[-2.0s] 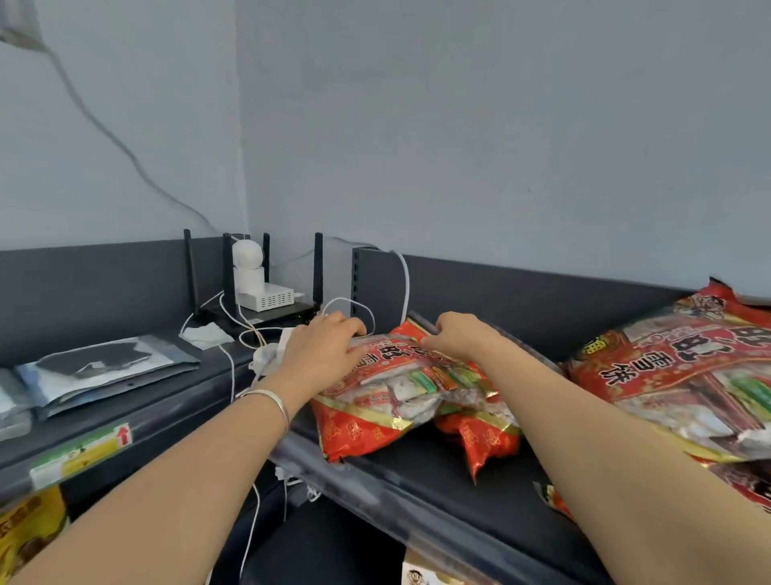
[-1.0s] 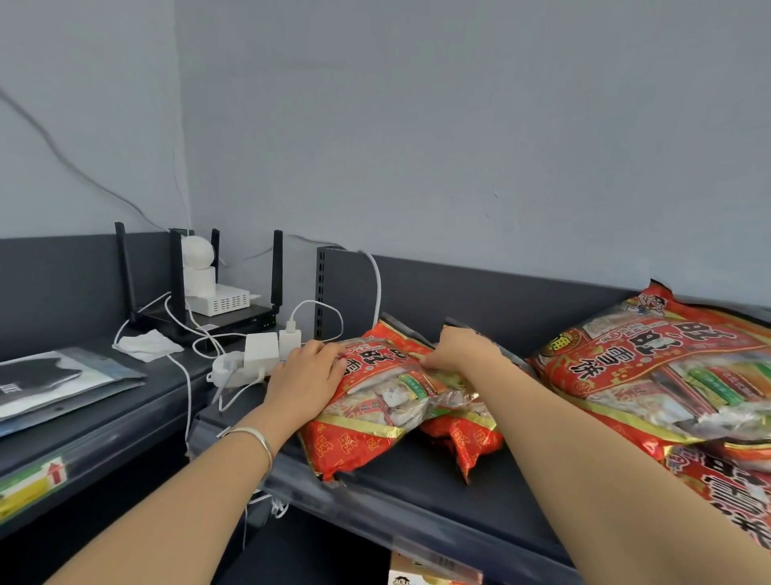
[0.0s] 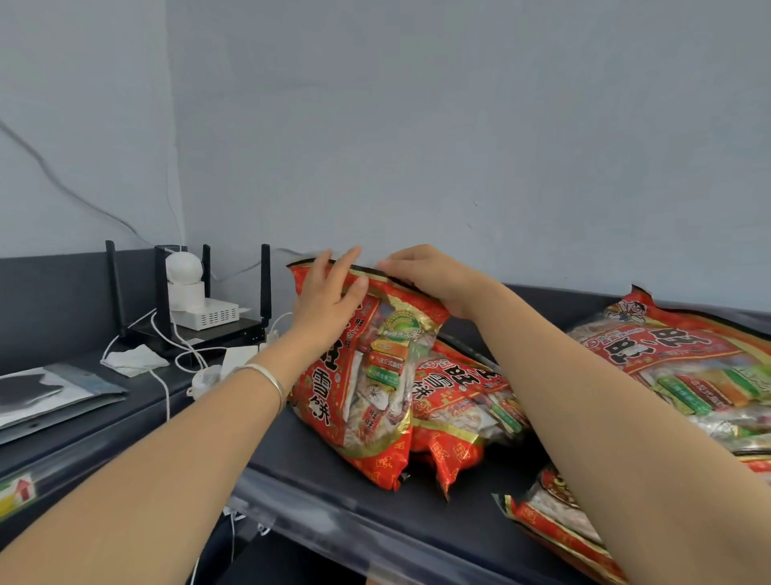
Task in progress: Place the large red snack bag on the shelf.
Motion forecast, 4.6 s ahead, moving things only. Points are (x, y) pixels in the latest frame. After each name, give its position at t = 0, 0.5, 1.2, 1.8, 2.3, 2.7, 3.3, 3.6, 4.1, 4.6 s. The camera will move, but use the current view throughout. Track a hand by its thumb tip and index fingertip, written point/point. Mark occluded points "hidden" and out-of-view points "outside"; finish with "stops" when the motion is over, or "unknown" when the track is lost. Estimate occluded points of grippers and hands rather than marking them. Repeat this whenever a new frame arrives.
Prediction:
large red rice cracker bag: (361, 368) (372, 378) (362, 393) (356, 397) (341, 383) (371, 383) (377, 385) (382, 387) (388, 393) (424, 360)
large red rice cracker bag: (460, 408) (460, 408) (459, 413) (450, 404) (432, 369) (457, 347) (466, 344) (472, 346) (528, 321) (528, 321)
left hand: (368, 272)/(359, 246) (394, 315)/(377, 306) (402, 323)/(386, 319) (390, 324)/(380, 330) (354, 301)/(350, 311) (382, 302)/(374, 307) (402, 310)/(393, 316) (409, 309)/(398, 313) (382, 336)/(373, 302) (426, 371)/(385, 314)
right hand: (375, 264)/(373, 284) (454, 297)/(451, 313) (470, 359)/(473, 355) (457, 343)/(460, 345) (426, 274)/(422, 279) (427, 279)/(425, 280) (469, 289)/(465, 290) (465, 274)/(459, 274) (411, 333)/(421, 336) (456, 287)/(445, 287)

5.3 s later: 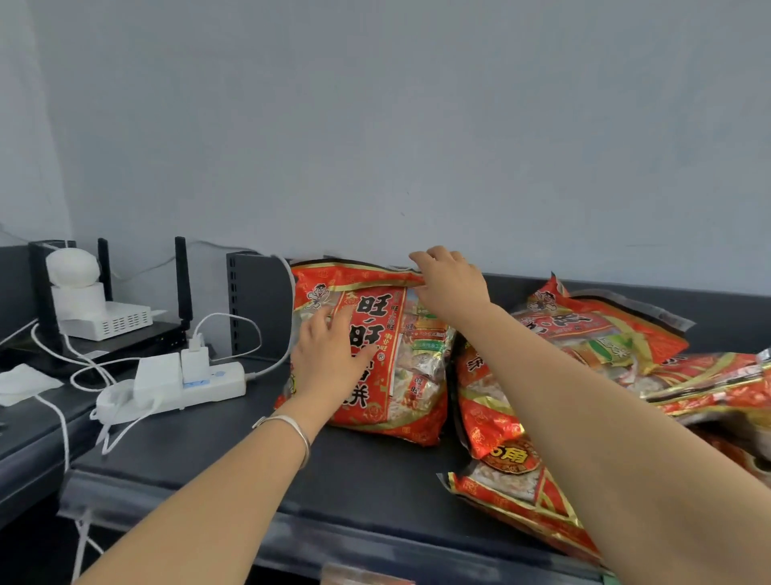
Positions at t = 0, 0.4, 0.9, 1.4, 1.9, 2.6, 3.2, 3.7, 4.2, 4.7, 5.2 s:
large red rice cracker bag: (371, 352) (369, 348) (461, 350) stops
large red rice cracker bag: (566, 350) (540, 372) (595, 370) (670, 344) (576, 282) (370, 336) (363, 371) (364, 375) (354, 371) (348, 374) (348, 374)
left hand: (374, 339)/(348, 298) (487, 336)/(480, 308) (525, 350)/(502, 353) (521, 328)/(496, 359) (486, 291)/(506, 303) (305, 344)/(273, 379) (349, 359)/(280, 332) (360, 355)/(328, 321) (484, 365)/(481, 333) (648, 418)/(627, 381) (672, 405)/(647, 372)
right hand: (421, 281)/(413, 254) (542, 292)/(541, 278) (658, 323)/(640, 320) (707, 228)/(684, 233) (678, 131)/(655, 133) (456, 240)/(428, 235) (379, 286)/(375, 269) (388, 302)/(384, 260) (505, 317)/(496, 281) (671, 375)/(644, 338) (703, 376)/(678, 336)

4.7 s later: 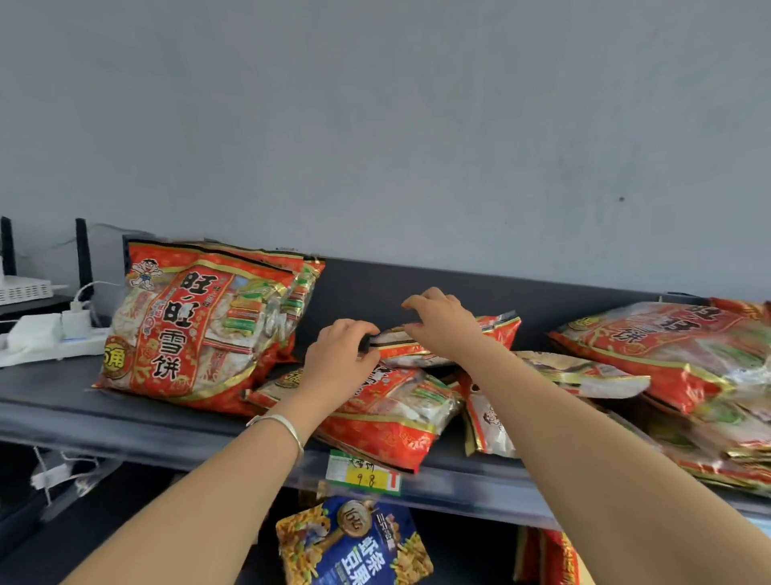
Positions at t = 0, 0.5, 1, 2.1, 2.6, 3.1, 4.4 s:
red rice cracker bag: (434, 344) (434, 344) (435, 339) (440, 333) (417, 298) (419, 290) (406, 313)
left hand: (377, 346)/(375, 324) (403, 340)/(399, 320) (414, 314)/(403, 320) (412, 316)/(394, 305) (387, 297)/(352, 253) (382, 291)/(374, 261) (369, 312)/(359, 292)
right hand: (408, 321)/(403, 298) (437, 323)/(434, 299) (437, 341)/(427, 327) (464, 320)/(471, 317) (439, 291)/(448, 301) (444, 299)/(450, 292) (429, 320)/(440, 326)

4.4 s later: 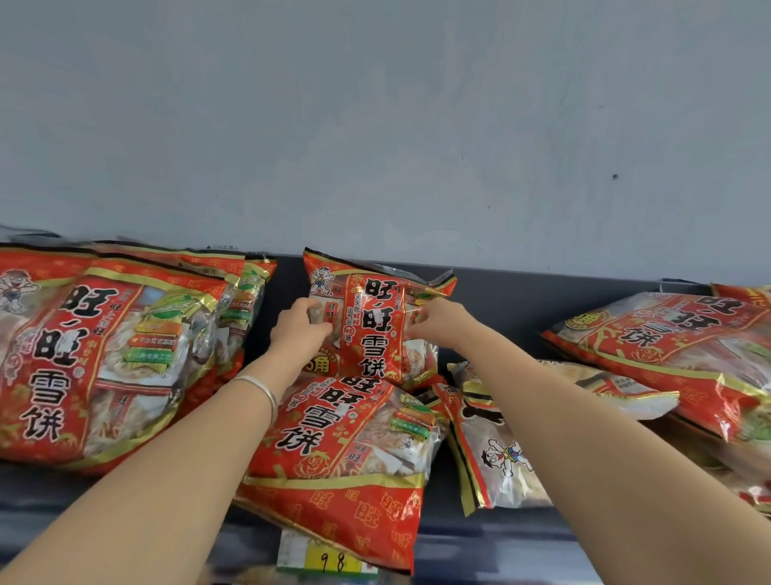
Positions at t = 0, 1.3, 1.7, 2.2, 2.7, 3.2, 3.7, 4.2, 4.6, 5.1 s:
red rice cracker bag: (373, 323) (444, 316) stops
red rice cracker bag: (343, 458) (337, 388) (354, 365) (359, 352) (344, 350) stops
red rice cracker bag: (669, 350) (669, 350) (669, 350) (669, 350) (669, 350) (669, 350) (737, 369) (696, 362) (691, 353) (725, 293)
left hand: (328, 322)/(315, 297) (307, 345)/(242, 301) (335, 357)/(260, 294) (335, 361)/(276, 292) (384, 331)/(382, 302) (523, 347)/(516, 332) (646, 350)/(618, 325) (634, 332)/(576, 324) (630, 320)/(580, 313) (651, 271)/(556, 258)
right hand: (403, 328)/(416, 335) (338, 281)/(335, 292) (355, 289)/(345, 283) (370, 292)/(353, 282) (416, 292)/(410, 261) (557, 329)/(541, 306) (686, 323)/(675, 299) (708, 310)/(726, 324) (738, 308)/(727, 317) outside

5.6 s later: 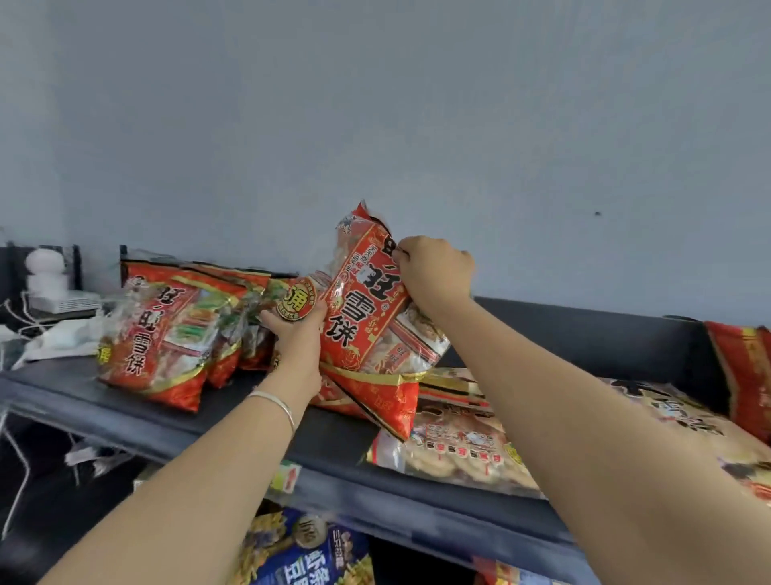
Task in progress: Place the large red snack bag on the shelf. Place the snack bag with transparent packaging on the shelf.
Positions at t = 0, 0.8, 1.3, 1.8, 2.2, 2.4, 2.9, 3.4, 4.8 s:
red rice cracker bag: (367, 316) (313, 370) (283, 358) (299, 363) stops
transparent gold-edged rice cracker bag: (452, 388) (452, 388) (452, 388) (452, 388) (479, 393) (470, 398) (470, 386) (486, 369) (503, 336)
left hand: (327, 296)/(262, 311) (251, 340)/(234, 341) (367, 326)/(367, 301) (471, 369)/(467, 349) (469, 356)/(460, 365) (485, 389)/(455, 373) (455, 364)/(407, 347) (462, 343)/(422, 322) (472, 344)/(446, 318)
right hand: (413, 254)/(406, 269) (300, 311)/(306, 317) (364, 311)/(369, 288) (486, 358)/(486, 349) (489, 368)/(500, 377) (483, 382)/(499, 386) (488, 394)/(501, 352) (508, 353)/(525, 360) (536, 329)/(558, 334)

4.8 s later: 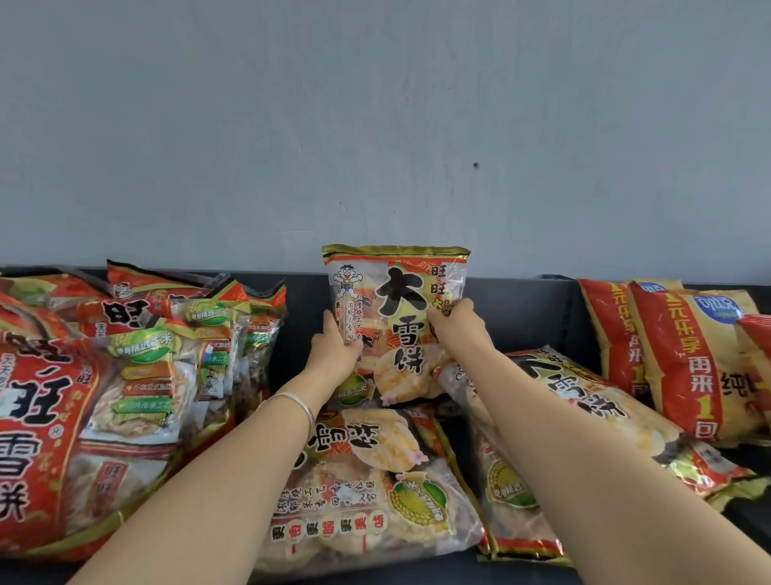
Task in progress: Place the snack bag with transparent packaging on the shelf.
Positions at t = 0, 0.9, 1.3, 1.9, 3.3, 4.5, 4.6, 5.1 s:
transparent gold-edged rice cracker bag: (395, 323) (397, 258) stops
transparent gold-edged rice cracker bag: (367, 489) (345, 461) (328, 464) (335, 430) (386, 362) stops
transparent gold-edged rice cracker bag: (596, 416) (596, 416) (596, 416) (596, 416) (596, 416) (544, 418) (543, 419) (570, 368)
left hand: (359, 338)/(325, 307) (310, 455)/(269, 422) (295, 512)/(238, 474) (354, 417)/(297, 411) (347, 363)/(312, 317) (558, 418)/(493, 399) (561, 423)/(495, 411) (627, 412)/(551, 329)
right hand: (432, 309)/(455, 311) (406, 451)/(416, 415) (424, 474)/(413, 466) (398, 429)/(402, 419) (430, 360)/(457, 326) (596, 411)/(611, 390) (593, 414)/(613, 388) (647, 372)/(655, 369)

